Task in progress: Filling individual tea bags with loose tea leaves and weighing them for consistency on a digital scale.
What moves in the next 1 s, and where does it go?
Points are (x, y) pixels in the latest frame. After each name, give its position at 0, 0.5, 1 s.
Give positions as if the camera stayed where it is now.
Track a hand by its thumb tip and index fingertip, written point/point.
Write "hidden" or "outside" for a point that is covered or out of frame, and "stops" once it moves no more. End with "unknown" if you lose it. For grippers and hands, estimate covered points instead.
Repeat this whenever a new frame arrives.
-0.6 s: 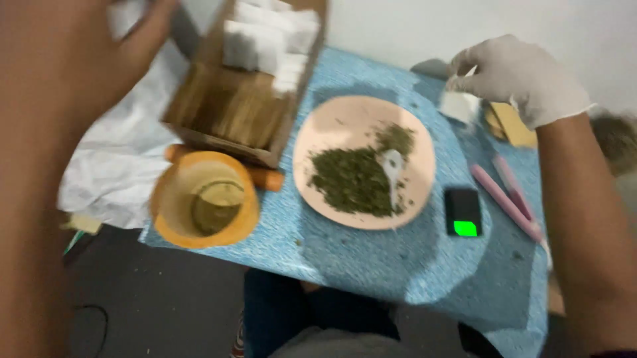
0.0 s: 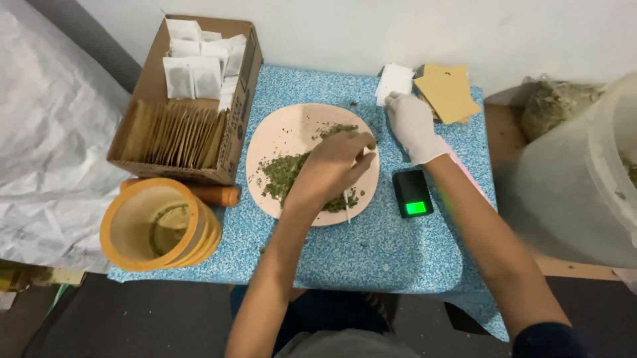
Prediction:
left hand: (367, 155)/(374, 147) (368, 119)/(375, 109) (394, 89)/(398, 76)
right hand: (391, 105)/(385, 108) (402, 100)/(398, 90) (408, 87)/(408, 81)

